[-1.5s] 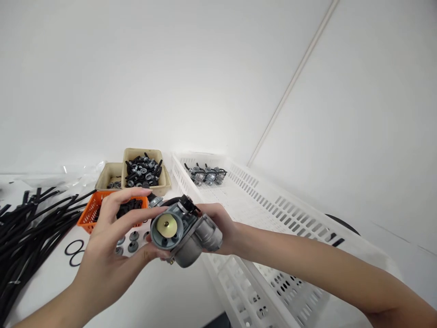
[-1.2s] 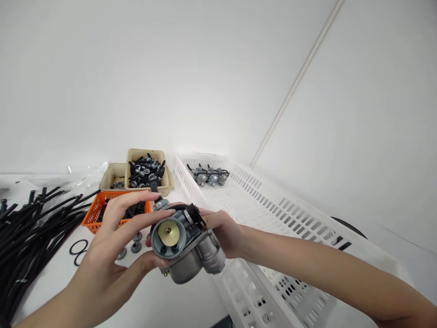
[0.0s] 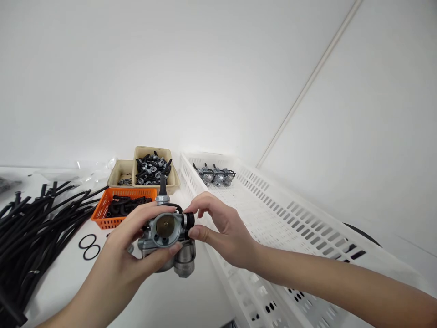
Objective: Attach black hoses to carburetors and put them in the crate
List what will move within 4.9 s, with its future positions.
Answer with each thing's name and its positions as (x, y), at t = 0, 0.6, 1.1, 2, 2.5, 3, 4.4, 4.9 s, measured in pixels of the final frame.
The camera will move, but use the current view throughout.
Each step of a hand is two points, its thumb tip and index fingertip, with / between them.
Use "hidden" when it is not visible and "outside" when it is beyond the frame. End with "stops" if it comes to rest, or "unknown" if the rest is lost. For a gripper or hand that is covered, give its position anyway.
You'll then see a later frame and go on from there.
metal carburetor with black hoses: (169, 237) (168, 238) (167, 236) (166, 230) (168, 235) (171, 244) (167, 233) (152, 264)
left hand: (174, 238)/(171, 213) (175, 235)/(171, 212) (174, 235)/(169, 212) (172, 228)/(166, 206) (174, 226)/(174, 208) (178, 228)/(179, 216) (169, 237)/(163, 210) unknown
right hand: (186, 228)/(184, 214) (185, 235)/(182, 209) (181, 232)/(179, 213) (184, 238)/(179, 206) (181, 232)/(182, 213) (186, 212)/(192, 226) (184, 223)/(180, 208) (179, 301)/(163, 211)

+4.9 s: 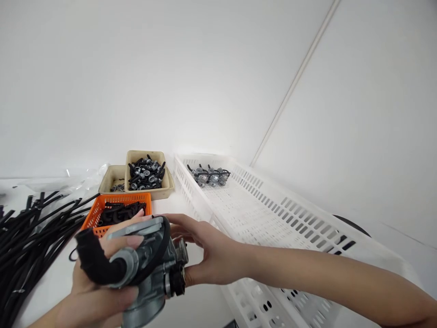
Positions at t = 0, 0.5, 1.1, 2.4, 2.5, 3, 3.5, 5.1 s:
metal carburetor with black hoses: (142, 270) (160, 263) (206, 167) (206, 190) (204, 187) (196, 174) (212, 167) (67, 145)
right hand: (171, 306)/(154, 214) outside/(154, 216) (208, 176)/(214, 157) (204, 202)/(205, 184) (201, 197)/(203, 183) (190, 183)/(194, 172) (211, 160)/(220, 154) (71, 101)/(64, 105)

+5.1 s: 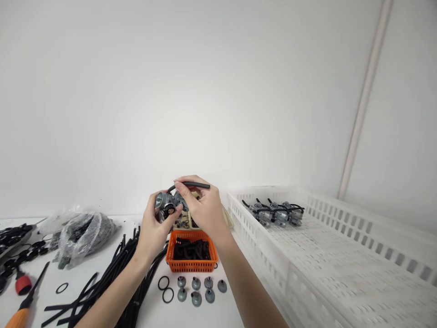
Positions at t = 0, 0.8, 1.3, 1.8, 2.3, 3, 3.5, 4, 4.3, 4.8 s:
metal carburetor with black hoses: (169, 204) (142, 203) (129, 213) (114, 222) (140, 207) (146, 208) (151, 209) (156, 220) (178, 240) (176, 229)
left hand: (182, 206)/(172, 195) (136, 198)/(135, 191) unknown
right hand: (177, 183)/(173, 184) (167, 207)/(156, 205) (168, 220)/(147, 216) (164, 226)/(144, 228) (165, 207)/(162, 213) (162, 207)/(170, 190) (150, 219)/(164, 181) (184, 184)/(180, 175) (181, 191)/(174, 191) (192, 191)/(182, 163)

